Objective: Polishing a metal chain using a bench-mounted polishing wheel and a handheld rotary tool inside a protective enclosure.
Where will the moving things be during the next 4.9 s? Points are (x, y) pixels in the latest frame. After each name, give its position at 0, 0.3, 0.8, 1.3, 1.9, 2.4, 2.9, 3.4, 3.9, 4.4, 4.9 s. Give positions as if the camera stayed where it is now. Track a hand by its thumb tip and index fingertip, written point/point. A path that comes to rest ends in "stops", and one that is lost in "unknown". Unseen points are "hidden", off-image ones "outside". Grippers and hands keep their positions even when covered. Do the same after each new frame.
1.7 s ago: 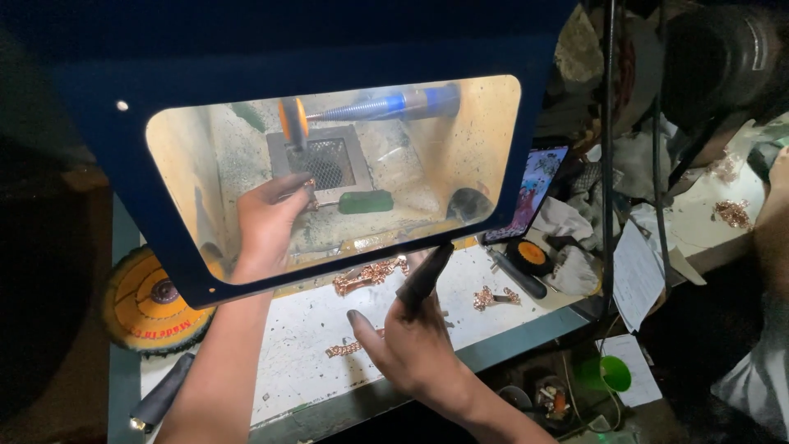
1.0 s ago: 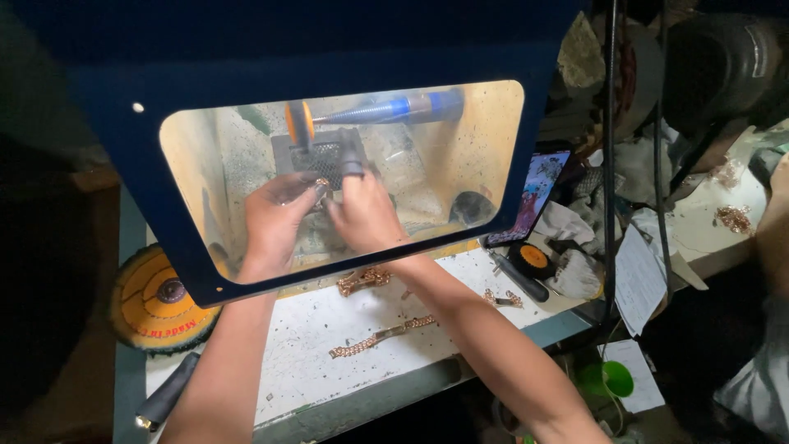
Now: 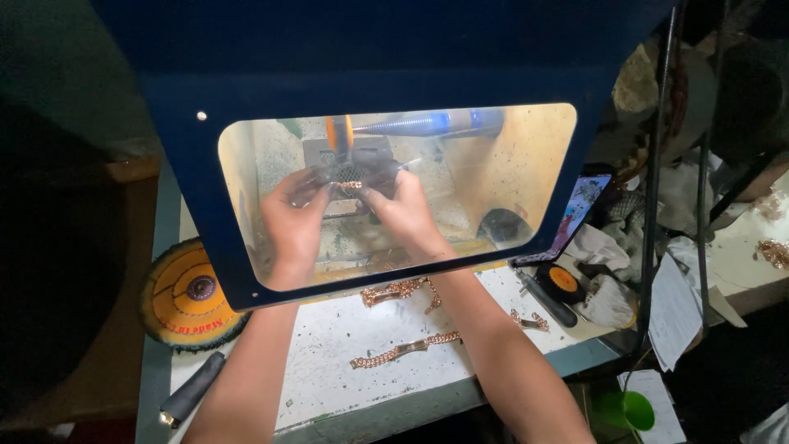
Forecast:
rose-gold chain bracelet: (349, 185) (355, 182) (348, 185) (320, 195) (320, 190) (322, 190) (340, 196) (355, 188) (351, 168) (349, 168) (343, 167)
green polishing compound bar: (375, 217) (375, 217) (375, 217) (379, 207) (339, 195) (336, 192) (382, 205) hidden hidden hidden hidden
left hand: (331, 185)/(315, 167) (327, 186)/(317, 170) (327, 179)/(315, 159) (315, 180)/(313, 163) (311, 182)/(312, 167) (315, 183)/(314, 166) (337, 182)/(324, 165) (334, 172)/(320, 155) (335, 149)/(315, 143) (329, 151)/(305, 147) (318, 156)/(292, 149)
right hand: (353, 190)/(352, 177) (366, 188)/(358, 176) (360, 195)/(352, 181) (375, 207)/(392, 205) (338, 183)/(366, 135) (341, 175)/(369, 133) (367, 211)/(381, 196) (350, 195)/(343, 195) (354, 168)/(355, 177) (351, 173)/(339, 168) (339, 170)/(331, 185)

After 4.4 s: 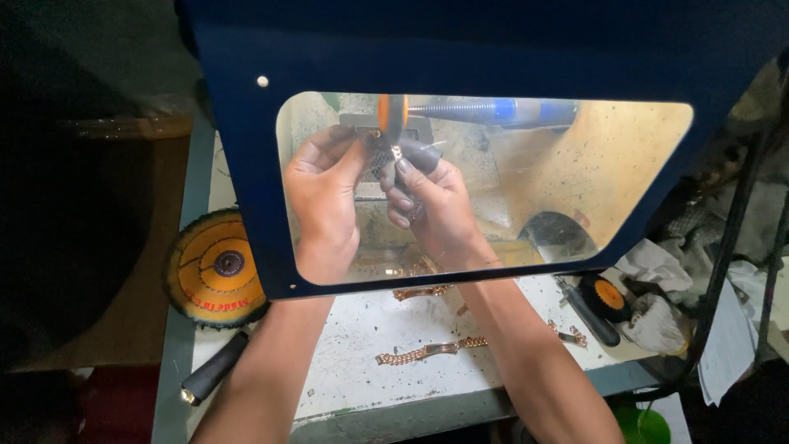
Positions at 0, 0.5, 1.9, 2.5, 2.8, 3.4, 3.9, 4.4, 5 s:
rose-gold chain bracelet: (397, 153) (391, 151) (407, 169) (395, 157) (390, 151) (390, 148) (396, 154) (412, 166) (404, 162)
left hand: (377, 132)/(350, 125) (364, 136)/(336, 125) (390, 134)/(361, 119) (362, 130)/(331, 126) (352, 130)/(321, 129) (346, 131)/(316, 133) (358, 132)/(326, 129) (382, 136)/(349, 128) (367, 139)/(334, 134)
right hand: (399, 159)/(385, 152) (389, 154)/(377, 171) (414, 193)/(387, 148) (393, 164)/(403, 190) (386, 162)/(397, 185) (385, 155)/(399, 183) (393, 156)/(408, 183) (422, 190)/(398, 150) (408, 176)/(392, 140)

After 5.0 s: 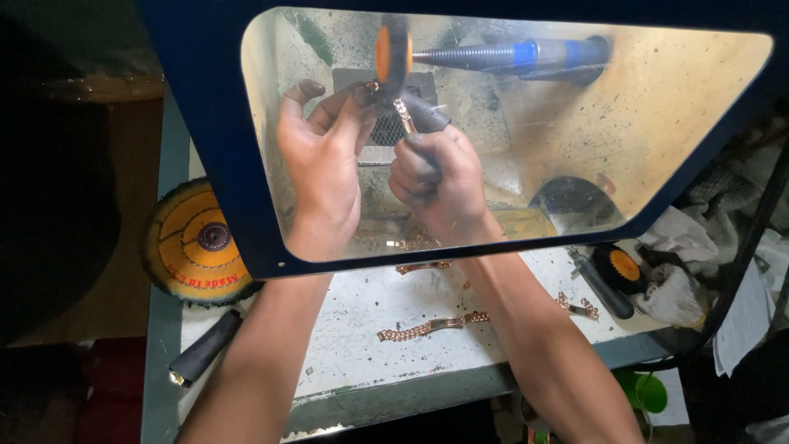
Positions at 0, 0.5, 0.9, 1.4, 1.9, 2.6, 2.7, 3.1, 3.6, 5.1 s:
rose-gold chain bracelet: (406, 121) (393, 113) (393, 105) (393, 106) (393, 112) (402, 128) (402, 129) (397, 109) (397, 102) (380, 127)
left hand: (363, 94)/(324, 89) (343, 95)/(302, 94) (342, 93)/(302, 93) (343, 95)/(304, 93) (339, 96)/(305, 99) (363, 97)/(332, 94) (366, 97)/(332, 94) (364, 97)/(329, 91) (357, 86)/(325, 79) (371, 104)/(280, 41)
right hand: (411, 137)/(392, 95) (391, 127)/(384, 118) (394, 116)/(395, 124) (392, 119)/(410, 138) (393, 126)/(381, 102) (423, 149)/(392, 126) (421, 152)/(399, 132) (405, 123)/(384, 115) (394, 110)/(408, 131) (380, 139)/(368, 134)

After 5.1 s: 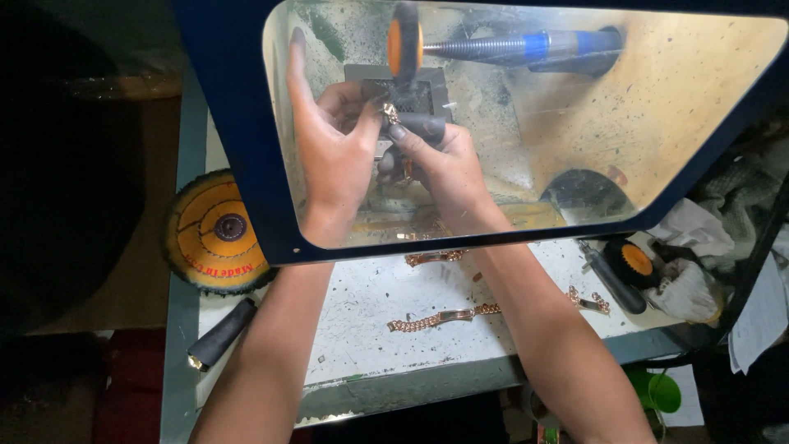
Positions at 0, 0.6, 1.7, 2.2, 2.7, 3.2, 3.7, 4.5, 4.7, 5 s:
rose-gold chain bracelet: (393, 120) (404, 104) (402, 107) (404, 110) (401, 120) (404, 101) (405, 103) (410, 141) (416, 135) (414, 130)
left hand: (385, 97)/(296, 36) (389, 91)/(393, 80) (386, 92)/(384, 74) (382, 91)/(385, 76) (376, 89)/(390, 78) (381, 91)/(379, 72) (385, 92)/(381, 73) (399, 105)/(374, 81) (396, 109)/(370, 77) (392, 105)/(370, 79)
right hand: (392, 132)/(381, 127) (398, 113)/(397, 117) (399, 118)/(385, 117) (402, 118)/(384, 110) (400, 103)/(376, 96) (404, 106)/(398, 127) (401, 114)/(393, 113) (413, 153)/(425, 167) (427, 135)/(440, 160) (421, 122)/(433, 144)

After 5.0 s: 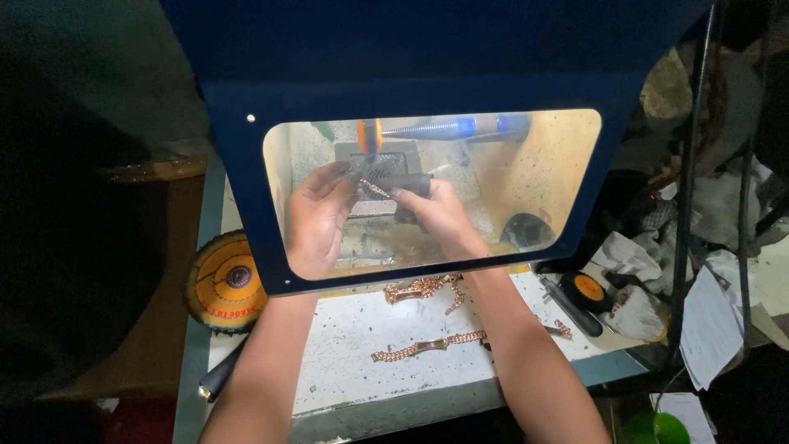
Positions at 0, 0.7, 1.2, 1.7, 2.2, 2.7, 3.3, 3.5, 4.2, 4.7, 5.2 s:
rose-gold chain bracelet: (380, 191) (377, 181) (375, 180) (379, 176) (375, 173) (372, 172) (371, 170) (371, 170) (380, 174) stops
left hand: (361, 174)/(345, 157) (362, 156)/(348, 147) (363, 153)/(349, 148) (365, 152)/(353, 151) (351, 159)/(344, 156) (338, 161)/(330, 158) (342, 159)/(325, 171) (340, 161)/(321, 174) (353, 169)/(336, 171) stops
right hand: (384, 185)/(394, 201) (388, 179)/(399, 192) (383, 184)/(394, 198) (384, 179)/(399, 194) (380, 181)/(371, 176) (370, 181)/(358, 175) (366, 174)/(357, 185) (366, 171)/(361, 189) (384, 179)/(368, 182) (373, 167)/(368, 185) (377, 175)/(376, 195)

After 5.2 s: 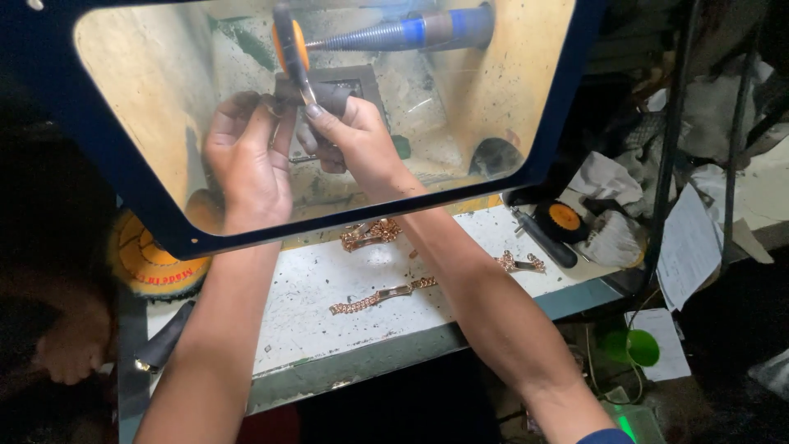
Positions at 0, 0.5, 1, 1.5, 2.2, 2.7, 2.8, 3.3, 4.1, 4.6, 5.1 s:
rose-gold chain bracelet: (308, 99) (315, 128) (329, 155) (332, 158) (331, 143) (321, 117) (322, 117) (329, 128) (331, 131) (334, 127) (341, 132)
left hand: (274, 97)/(253, 97) (283, 131)/(259, 117) (285, 169)/(267, 147) (348, 163)/(332, 142) (312, 144)/(306, 133) (305, 114)/(296, 108) (309, 114)/(301, 107) (319, 127)/(313, 120) (322, 132)/(322, 117) (325, 138)/(311, 105) (330, 144)/(319, 104)
right hand: (304, 103)/(306, 128) (329, 142)/(322, 135) (343, 148)/(338, 126) (335, 156)/(332, 130) (340, 148)/(337, 122) (358, 145)/(353, 103) (359, 147)/(353, 101) (336, 153)/(347, 101) (353, 139)/(350, 99) (364, 133)/(358, 91) (367, 134)/(362, 101)

